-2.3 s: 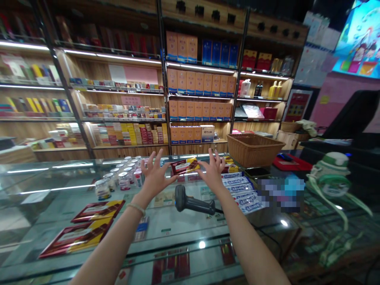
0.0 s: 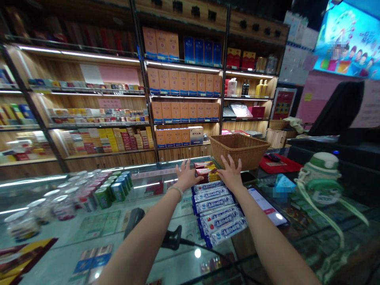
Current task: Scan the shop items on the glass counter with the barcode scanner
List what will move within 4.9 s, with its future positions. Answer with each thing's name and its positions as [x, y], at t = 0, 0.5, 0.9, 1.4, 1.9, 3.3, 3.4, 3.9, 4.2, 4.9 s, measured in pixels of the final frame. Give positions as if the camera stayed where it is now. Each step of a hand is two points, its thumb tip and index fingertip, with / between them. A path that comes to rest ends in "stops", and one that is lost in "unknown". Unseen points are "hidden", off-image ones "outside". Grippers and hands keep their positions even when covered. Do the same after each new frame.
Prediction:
red and yellow chocolate bar: [205, 166] [205, 166] [201, 173] stops
left hand: [204, 177]/[197, 173] [204, 177]/[195, 166] [201, 178]/[192, 163] [183, 172]/[177, 159] [156, 177]/[154, 163] [33, 226]/[41, 210] [14, 234]/[25, 217] outside outside outside
right hand: [218, 174]/[217, 172] [217, 173]/[217, 166] [213, 175]/[213, 163] [205, 172]/[205, 160] [183, 176]/[184, 162] [90, 217]/[102, 193] [74, 226]/[89, 199] [22, 266]/[53, 226] outside/[47, 243] outside

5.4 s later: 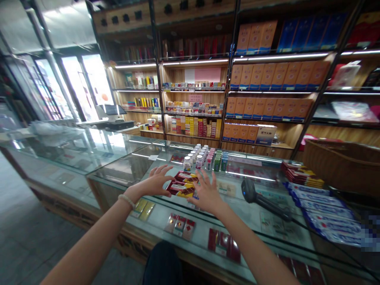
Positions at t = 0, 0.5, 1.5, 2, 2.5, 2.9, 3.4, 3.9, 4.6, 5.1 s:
red and yellow chocolate bar: [181, 188] [186, 182] [220, 167] [233, 164] [244, 159] [244, 162] [242, 164] [241, 162] stops
left hand: [171, 197]/[175, 181] [175, 190]/[177, 172] [208, 174]/[208, 158] [221, 171]/[222, 156] [231, 166]/[232, 151] [231, 169]/[232, 155] [230, 171]/[231, 156] [230, 169]/[230, 154] [236, 166]/[232, 162] [242, 166]/[238, 165]
right hand: [186, 198]/[193, 184] [193, 190]/[199, 176] unknown

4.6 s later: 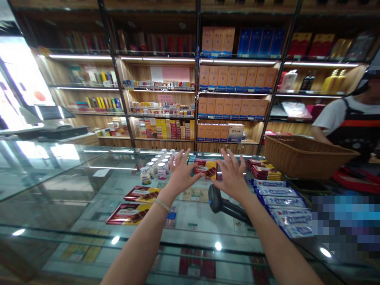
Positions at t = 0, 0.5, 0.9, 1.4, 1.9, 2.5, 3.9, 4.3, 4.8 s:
red and yellow chocolate bar: [205, 169] [204, 168] [203, 169] [205, 168] [206, 166] [207, 166] [195, 159] stops
black handheld barcode scanner: [227, 207] [227, 207] [227, 207] [227, 207] [227, 207] [227, 207] [224, 205] [229, 191] [227, 199]
left hand: [202, 174]/[198, 170] [207, 175]/[203, 173] [206, 174]/[204, 176] [199, 167]/[199, 170] [192, 163]/[193, 165] [192, 164]/[192, 166] [183, 158]/[183, 160] stops
right hand: [213, 176]/[216, 162] [208, 178]/[208, 164] [205, 178]/[206, 165] [206, 179]/[209, 159] [216, 176]/[221, 157] [216, 176]/[220, 160] [222, 214]/[224, 202] [228, 196]/[226, 184] [225, 207]/[222, 190]

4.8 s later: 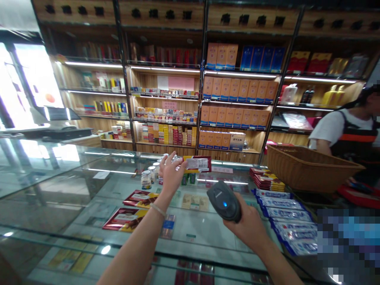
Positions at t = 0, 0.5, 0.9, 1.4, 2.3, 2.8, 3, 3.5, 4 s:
red and yellow chocolate bar: [197, 165] [196, 164] [196, 164] [196, 164] [198, 165] [205, 172] [205, 172] [210, 172] [206, 176]
black handheld barcode scanner: [230, 207] [229, 208] [224, 207] [220, 215] [226, 218] stops
left hand: [184, 162]/[184, 163] [183, 162]/[183, 163] [183, 162]/[184, 163] [183, 162]/[184, 163] [185, 163]/[185, 165] [192, 167]/[193, 170] [192, 166]/[192, 170] [205, 181]/[201, 159] [204, 184]/[204, 166]
right hand: [228, 216]/[225, 198] [230, 214]/[226, 204] [227, 213]/[225, 203] [218, 222]/[219, 211] [219, 179]/[223, 164] [217, 181]/[220, 166] [216, 182]/[221, 168] [217, 182]/[222, 168] [210, 188]/[212, 168]

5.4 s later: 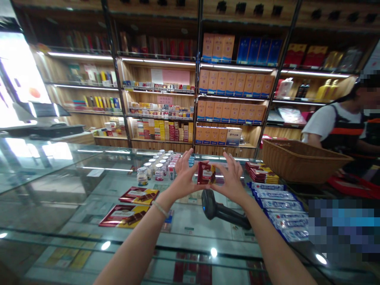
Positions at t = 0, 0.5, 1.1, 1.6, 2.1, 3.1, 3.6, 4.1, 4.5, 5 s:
red and yellow chocolate bar: [207, 173] [209, 169] [209, 171] [209, 166] [225, 161] [270, 160] [269, 165] [266, 164] [262, 169] [262, 169]
left hand: [209, 188]/[205, 164] [203, 181]/[195, 153] [199, 179]/[197, 159] [200, 175]/[193, 161] [216, 169]/[206, 158] [265, 166]/[252, 157] [264, 171]/[252, 164] [263, 174]/[251, 163] [264, 171]/[249, 157] [244, 163]/[236, 150]
right hand: [209, 183]/[212, 166] [213, 179]/[220, 165] [214, 179]/[219, 165] [216, 171]/[223, 167] [236, 166]/[236, 163] [281, 164]/[280, 163] [279, 171]/[279, 171] [277, 173]/[277, 173] [275, 171]/[275, 164] [254, 166]/[254, 155]

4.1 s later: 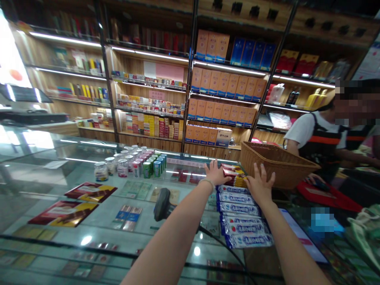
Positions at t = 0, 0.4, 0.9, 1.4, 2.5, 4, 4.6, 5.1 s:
red and yellow chocolate bar: [91, 192] [91, 192] [91, 192] [91, 192] [91, 192] [91, 192] [91, 192] [90, 200]
left hand: [232, 179]/[224, 167] [232, 176]/[222, 160] [209, 167]/[205, 153] [171, 176]/[171, 162] [137, 201]/[141, 187] [78, 198]/[88, 180] [74, 207]/[90, 185] [75, 207]/[89, 190]
right hand: [246, 179]/[248, 179] [244, 177]/[246, 170] [220, 171]/[222, 159] [189, 180]/[194, 167] [159, 205]/[167, 190] [102, 202]/[121, 183] [86, 211]/[114, 193] [84, 210]/[113, 196]

